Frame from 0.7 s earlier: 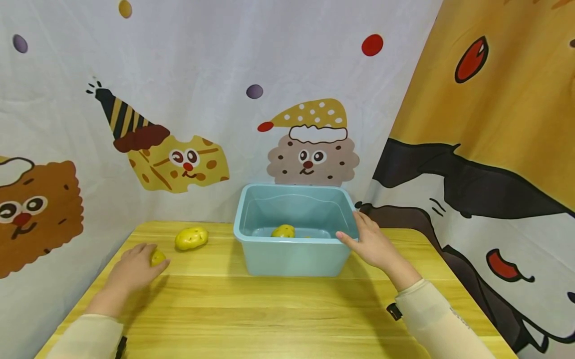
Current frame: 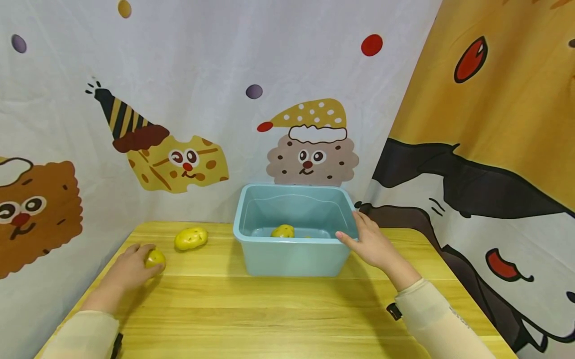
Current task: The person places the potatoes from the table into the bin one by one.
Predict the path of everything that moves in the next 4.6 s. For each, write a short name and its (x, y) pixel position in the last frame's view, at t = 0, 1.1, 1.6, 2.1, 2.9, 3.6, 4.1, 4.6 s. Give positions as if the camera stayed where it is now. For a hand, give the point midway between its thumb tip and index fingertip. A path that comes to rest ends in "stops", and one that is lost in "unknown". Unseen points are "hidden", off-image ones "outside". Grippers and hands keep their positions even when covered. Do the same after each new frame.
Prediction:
yellow potato: (155, 259) (157, 260) (159, 262) (159, 262) (160, 263) (162, 264) (164, 261) (168, 256)
left hand: (157, 257) (157, 258) (160, 259) (159, 262) (158, 264) (162, 266) (167, 262) (171, 257)

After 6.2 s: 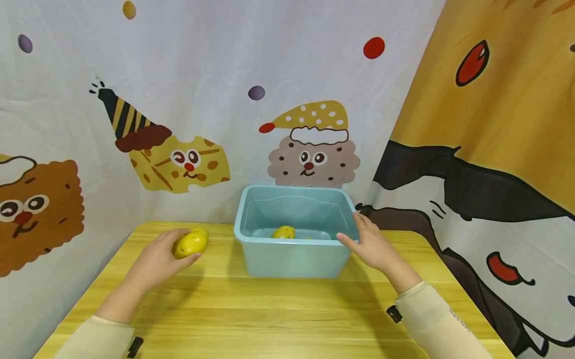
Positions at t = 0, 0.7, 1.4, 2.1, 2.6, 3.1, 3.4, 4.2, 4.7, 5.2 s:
yellow potato: (190, 244) (201, 237) (214, 231) (223, 225) (229, 219) (235, 211) (239, 209) (248, 207) (255, 207) (262, 208)
left hand: (195, 244) (206, 238) (218, 233) (228, 225) (234, 220) (241, 212) (244, 211) (252, 208) (259, 208) (265, 210)

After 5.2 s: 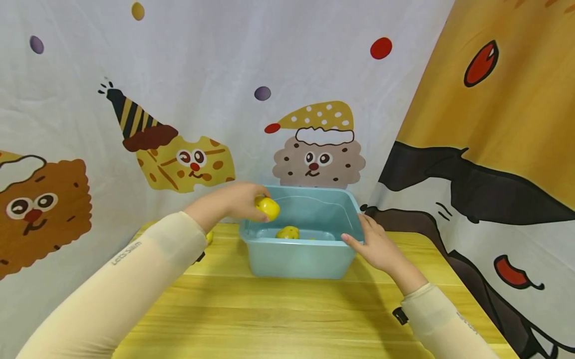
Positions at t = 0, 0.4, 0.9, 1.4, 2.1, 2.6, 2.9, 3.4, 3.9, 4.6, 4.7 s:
yellow potato: (267, 208) (272, 211) (275, 213) (277, 216) (273, 217) (267, 237) stops
left hand: (270, 210) (275, 212) (278, 214) (281, 216) (278, 216) (281, 211) (281, 211) (279, 212) (276, 214) (274, 218) (274, 218)

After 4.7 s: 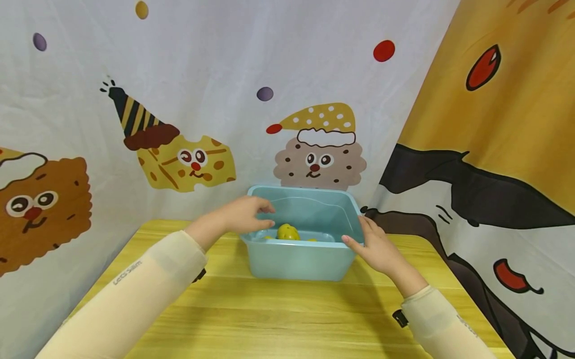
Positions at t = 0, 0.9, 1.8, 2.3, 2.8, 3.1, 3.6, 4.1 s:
left hand: (275, 219) (267, 218) (254, 217) (245, 219) (237, 220) (232, 220) (223, 222) (216, 223)

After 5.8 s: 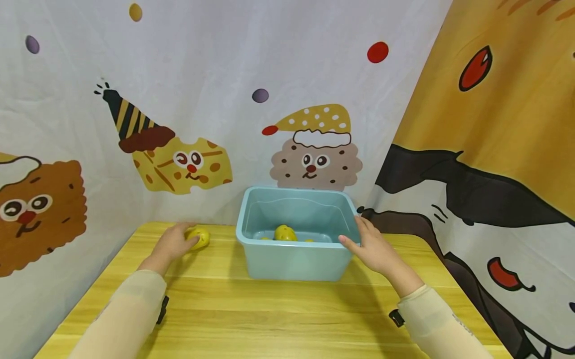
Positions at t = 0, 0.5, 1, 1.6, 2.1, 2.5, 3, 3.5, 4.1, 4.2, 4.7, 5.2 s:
yellow potato with brown spots: (197, 238) (196, 238) (198, 239) (198, 241) (198, 242) (198, 244) (199, 246) (199, 248) (198, 251) (198, 251) (199, 250) (203, 246)
left hand: (198, 231) (198, 234) (198, 236) (200, 238) (200, 241) (200, 243) (200, 247) (200, 249) (200, 252) (200, 251) (200, 250) (204, 247)

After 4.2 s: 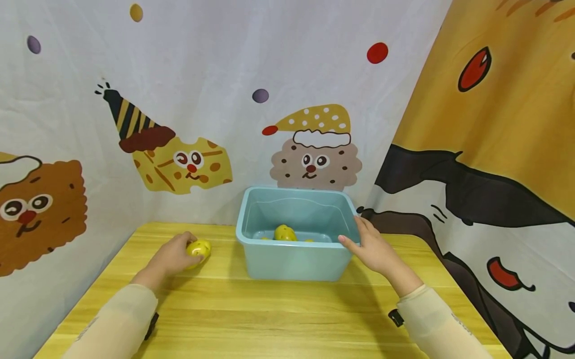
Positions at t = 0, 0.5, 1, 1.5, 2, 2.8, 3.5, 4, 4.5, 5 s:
yellow potato with brown spots: (199, 250) (199, 249) (202, 246) (206, 243) (209, 240) (213, 235) (218, 227) (223, 220) (233, 214) (245, 208)
left hand: (200, 251) (200, 249) (204, 247) (207, 245) (210, 241) (214, 237) (219, 230) (225, 222) (235, 216) (248, 209)

